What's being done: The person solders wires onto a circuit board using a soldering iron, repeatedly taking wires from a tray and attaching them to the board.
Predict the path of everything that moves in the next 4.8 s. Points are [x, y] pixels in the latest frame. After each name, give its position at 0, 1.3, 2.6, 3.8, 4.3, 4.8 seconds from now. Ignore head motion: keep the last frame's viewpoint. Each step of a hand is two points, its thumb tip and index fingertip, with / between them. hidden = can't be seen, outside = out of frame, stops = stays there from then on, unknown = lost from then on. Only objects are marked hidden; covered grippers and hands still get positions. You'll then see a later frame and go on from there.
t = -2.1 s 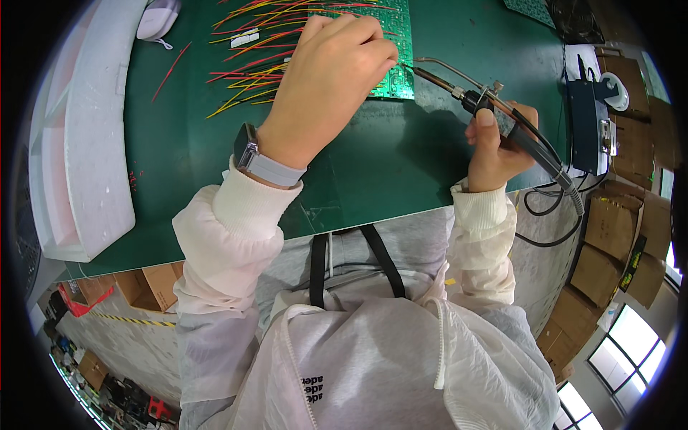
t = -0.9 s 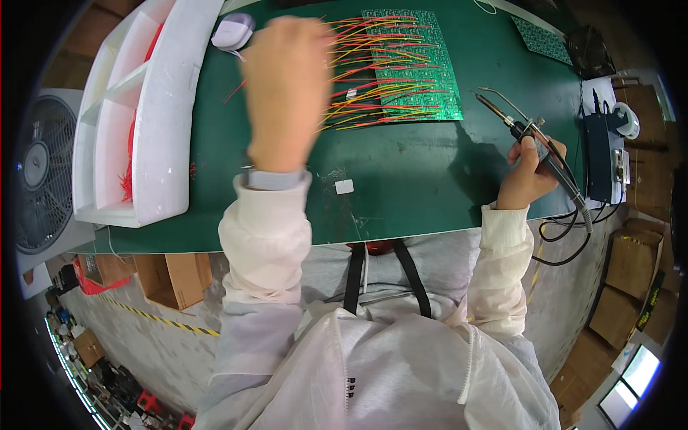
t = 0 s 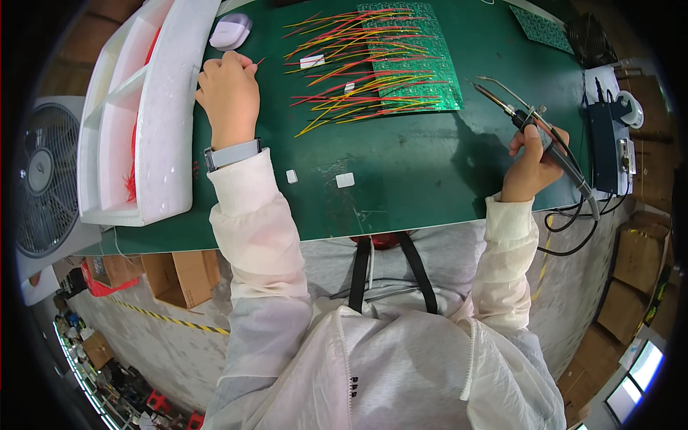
soldering iron with solder feed tube: [528, 125] [522, 144] [520, 142] [509, 158] stops
short red wire: [258, 63] [457, 111] stops
left hand: [245, 66]/[243, 66] [437, 109]/[439, 106] stops
right hand: [532, 124]/[534, 124] [522, 141]/[529, 139] [520, 140]/[525, 138] [498, 159]/[523, 159] stops

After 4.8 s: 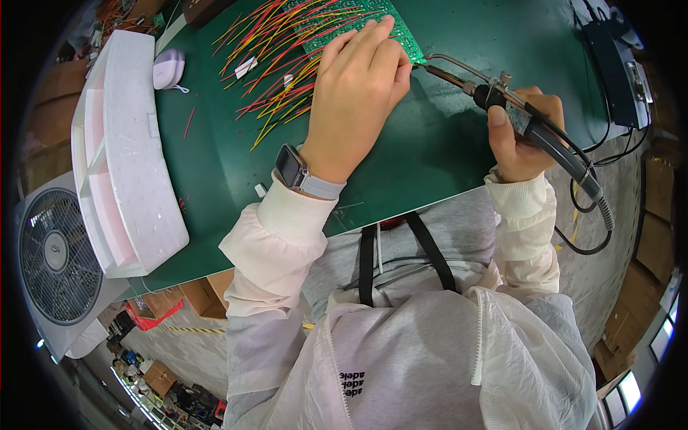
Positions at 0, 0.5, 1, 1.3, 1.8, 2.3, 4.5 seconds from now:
soldering iron with solder feed tube: [497, 101] [548, 62] [546, 61] [545, 57] [547, 54] [546, 65] [486, 12]
green circuit board panel with attached wires: [355, 25] [360, 22] [342, 20] [339, 63] [362, 92] stops
short red wire: [415, 66] hidden hidden hidden hidden hidden [377, 168]
left hand: [397, 65]/[393, 61] [404, 66]/[399, 59] [386, 82]/[340, 24] [393, 134]/[342, 59] [58, 181]/[58, 179] [117, 187]/[117, 188] [348, 34]/[341, 31]
right hand: [485, 108]/[516, 106] [545, 66]/[556, 69] [551, 65]/[547, 61] [550, 64]/[546, 60] [549, 57]/[545, 53] [547, 68]/[547, 65] [481, 17]/[492, 5]

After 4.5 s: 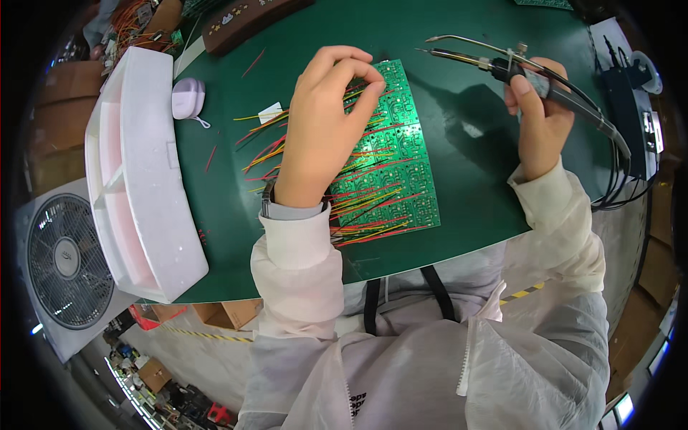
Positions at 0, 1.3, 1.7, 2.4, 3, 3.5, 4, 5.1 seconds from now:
soldering iron with solder feed tube: [513, 73] [487, 95] [484, 90] [477, 89] [477, 88] [477, 88] [475, 88] [501, 72]
short black wire: [376, 62] hidden [370, 87] stops
right hand: [508, 80]/[520, 64] [487, 105]/[501, 90] [486, 96]/[498, 85] [477, 98]/[492, 81] [477, 96]/[493, 82] [476, 96]/[492, 82] [475, 95]/[492, 83] [502, 77]/[514, 69]

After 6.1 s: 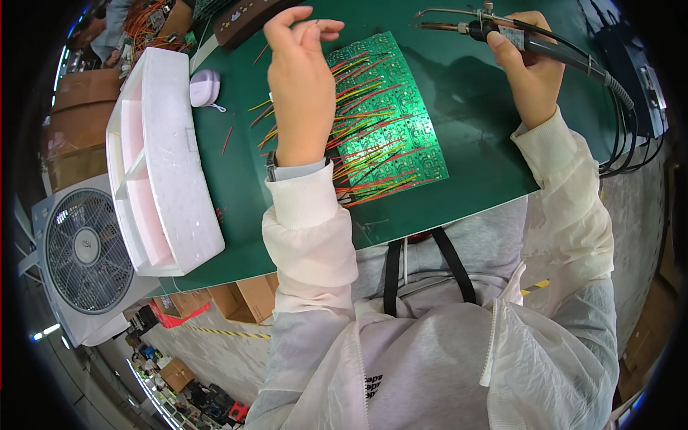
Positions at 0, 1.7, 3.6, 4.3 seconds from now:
soldering iron with solder feed tube: [489, 32] [490, 77] [483, 69] [482, 71]
short black wire: [326, 31] [386, 82] stops
left hand: [327, 23]/[318, 12] [391, 85]/[387, 79] stops
right hand: [491, 37]/[502, 27] [494, 84]/[502, 63] [490, 79]/[490, 55] [486, 82]/[492, 59]

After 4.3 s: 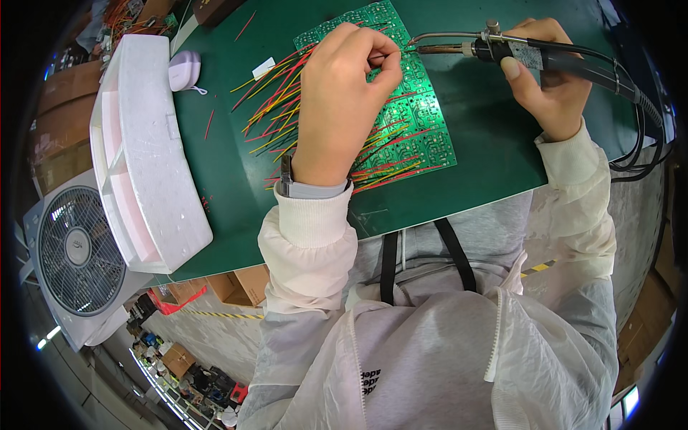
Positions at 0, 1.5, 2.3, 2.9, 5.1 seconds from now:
soldering iron with solder feed tube: [497, 49] [528, 6] [529, 7] [562, 39] [520, 82]
left hand: [388, 61]/[386, 54] [204, 134]/[185, 118] [135, 195]/[135, 194] [146, 191]/[152, 188] [405, 71]/[403, 63]
right hand: [502, 61]/[509, 37] [522, 13]/[533, 2] [519, 12]/[531, 1] [560, 45]/[563, 38] [518, 90]/[532, 71]

